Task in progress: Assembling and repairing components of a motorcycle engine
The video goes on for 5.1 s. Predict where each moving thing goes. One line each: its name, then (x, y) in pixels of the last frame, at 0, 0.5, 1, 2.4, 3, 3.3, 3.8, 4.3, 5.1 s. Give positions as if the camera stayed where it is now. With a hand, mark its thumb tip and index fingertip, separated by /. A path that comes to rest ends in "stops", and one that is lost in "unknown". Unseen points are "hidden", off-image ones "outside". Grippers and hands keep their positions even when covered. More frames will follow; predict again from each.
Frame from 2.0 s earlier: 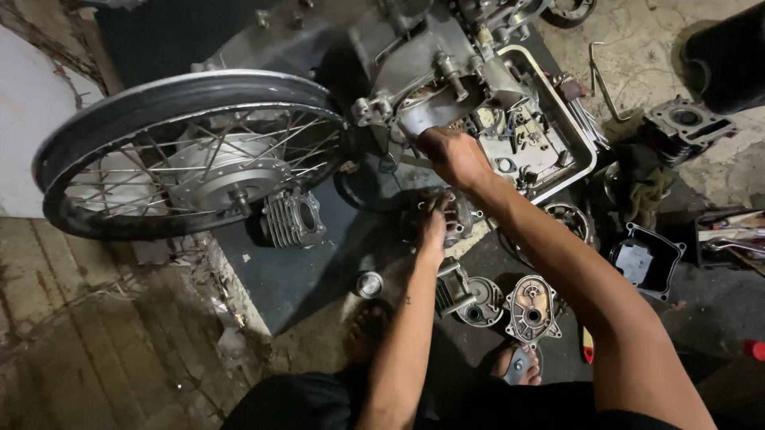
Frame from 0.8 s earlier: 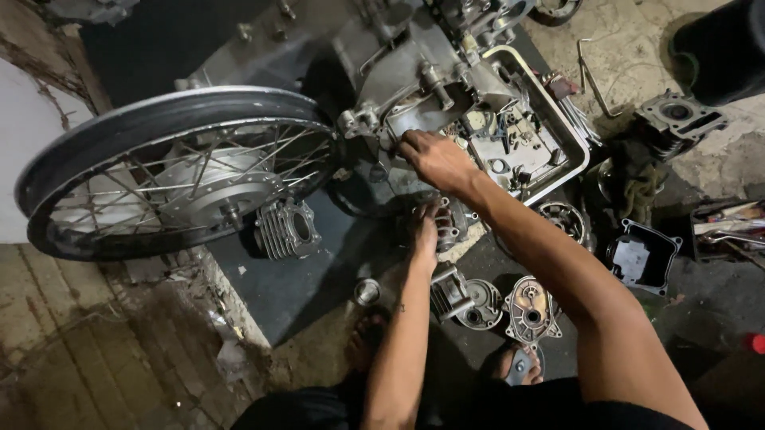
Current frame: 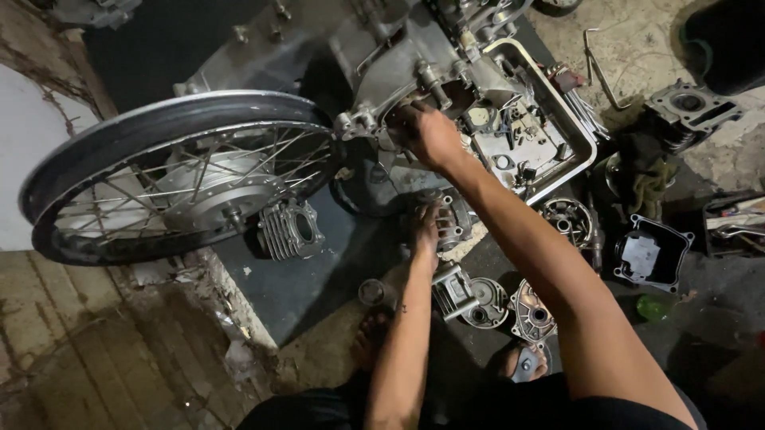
long steel bolt: hidden hidden hidden hidden hidden hidden (523, 218) (510, 197) (419, 143)
left hand: (441, 201)/(443, 207) (441, 202)/(445, 205) (444, 207)/(450, 211) (478, 210)/(480, 213) (476, 211)/(475, 215) (481, 213)/(482, 218) (515, 209)/(516, 217) (488, 199)/(494, 196) (419, 187)/(417, 167)
right hand: (399, 142)/(395, 120) (411, 146)/(399, 122) (436, 193)/(422, 169) (561, 256)/(561, 250) (543, 255)/(536, 255) (556, 272)/(537, 255) (534, 216)/(528, 226) (530, 200)/(527, 204) (434, 165)/(432, 155)

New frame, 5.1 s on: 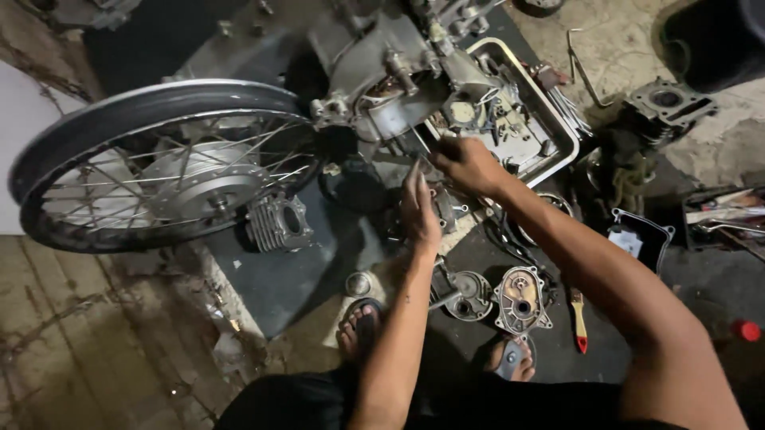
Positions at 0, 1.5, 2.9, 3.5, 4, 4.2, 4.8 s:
left hand: (421, 182)/(420, 163) (410, 197)/(408, 191) (480, 209)/(478, 214) (495, 218)/(490, 214) (491, 218)/(488, 214) (491, 215)/(488, 212) (501, 215)/(495, 211)
right hand: (437, 162)/(435, 153) (398, 156)/(382, 127) (481, 190)/(467, 172) (565, 255)/(565, 266) (533, 247)/(525, 244) (536, 247)/(527, 241) (559, 220)/(560, 229)

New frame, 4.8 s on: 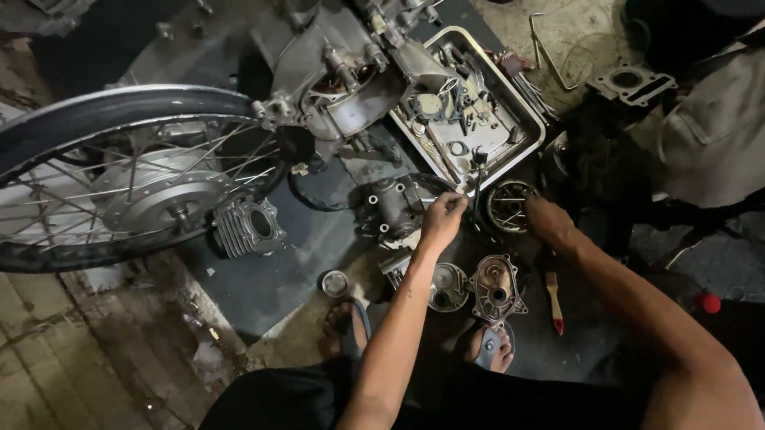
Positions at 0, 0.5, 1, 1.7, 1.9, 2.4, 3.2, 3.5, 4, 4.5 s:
left hand: (468, 202)/(463, 199) (457, 194)/(457, 201) (424, 179)/(427, 182) (387, 175)/(399, 183) (389, 180)/(396, 189) (387, 180)/(394, 186) (395, 193)/(400, 192) (396, 195)/(401, 195) (412, 195)/(416, 198) (421, 194)/(425, 198)
right hand: (528, 202)/(531, 211) (465, 214)/(461, 200) (445, 201)/(441, 194) (350, 150)/(349, 140) (332, 136)/(331, 128) (311, 128)/(313, 123) (321, 112)/(327, 107) (317, 106)/(323, 104) (357, 154)/(356, 142) (512, 220)/(521, 227)

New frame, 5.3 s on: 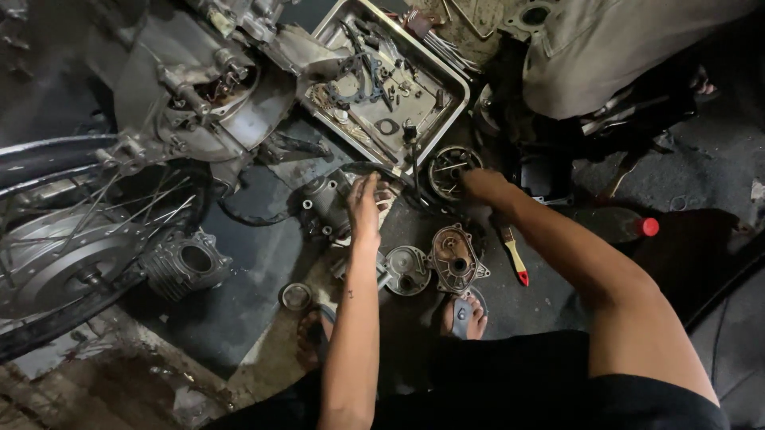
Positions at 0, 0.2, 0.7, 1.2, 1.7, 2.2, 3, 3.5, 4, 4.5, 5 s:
long steel bolt: hidden hidden hidden hidden (441, 148) (343, 172) hidden hidden hidden hidden hidden
left hand: (374, 174)/(378, 176) (376, 173)/(380, 175) (373, 175)/(378, 179) (374, 177)/(379, 179) (384, 172)/(389, 172) (322, 158)/(337, 155) (305, 173)/(314, 161) (303, 170)/(313, 163) (304, 172)/(312, 167) (302, 177)/(310, 169) (311, 176)/(318, 172)
right hand: (469, 182)/(470, 183) (461, 175)/(462, 177) (457, 159)/(456, 162) (449, 155)/(453, 145) (440, 149)/(444, 136) (353, 188)/(349, 178) (253, 130)/(246, 104) (244, 114)/(240, 93) (250, 115)/(253, 100) (214, 109)/(223, 74) (236, 92)/(238, 75)

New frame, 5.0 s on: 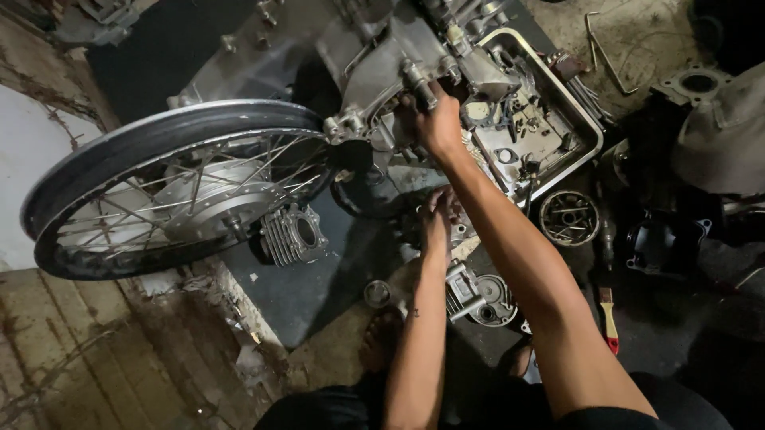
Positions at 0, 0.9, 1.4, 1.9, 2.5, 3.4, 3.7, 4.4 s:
left hand: (450, 192)/(454, 189) (477, 191)/(478, 191) (493, 195)/(492, 194) (493, 198)/(492, 198) (490, 204)/(488, 202) (493, 207)/(493, 206) (494, 206)/(493, 204) (488, 164)/(487, 153)
right hand: (413, 104)/(419, 91) (532, 203)/(533, 189) (580, 301)/(581, 290) (579, 291)/(583, 273) (585, 222)/(577, 209) (592, 223)/(585, 206) (591, 223)/(594, 214) (499, 170)/(495, 160)

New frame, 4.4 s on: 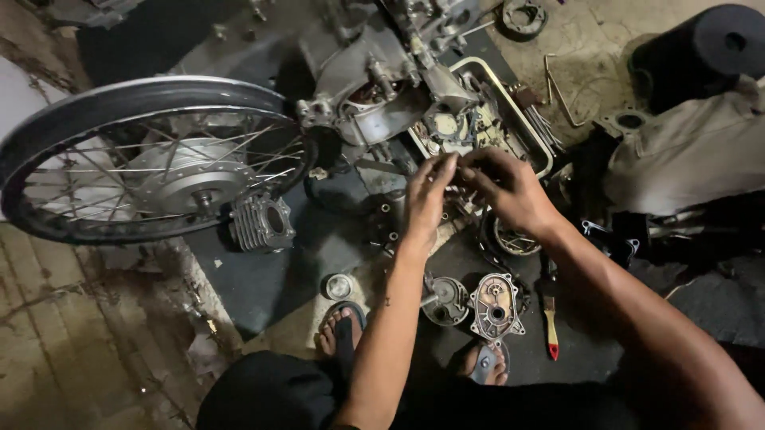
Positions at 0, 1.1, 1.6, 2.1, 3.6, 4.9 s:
long steel bolt: (460, 166) (312, 154) (316, 118) (300, 116) (309, 115) (308, 118)
left hand: (458, 159)/(458, 153) (304, 137)/(323, 150) (291, 134)/(315, 122) (289, 138)/(309, 123) (278, 139)/(303, 117) (289, 140)/(304, 120)
right hand: (467, 166)/(464, 159) (312, 168)/(316, 157) (317, 134)/(322, 133) (301, 132)/(310, 127) (311, 130)/(327, 126) (310, 134)/(325, 131)

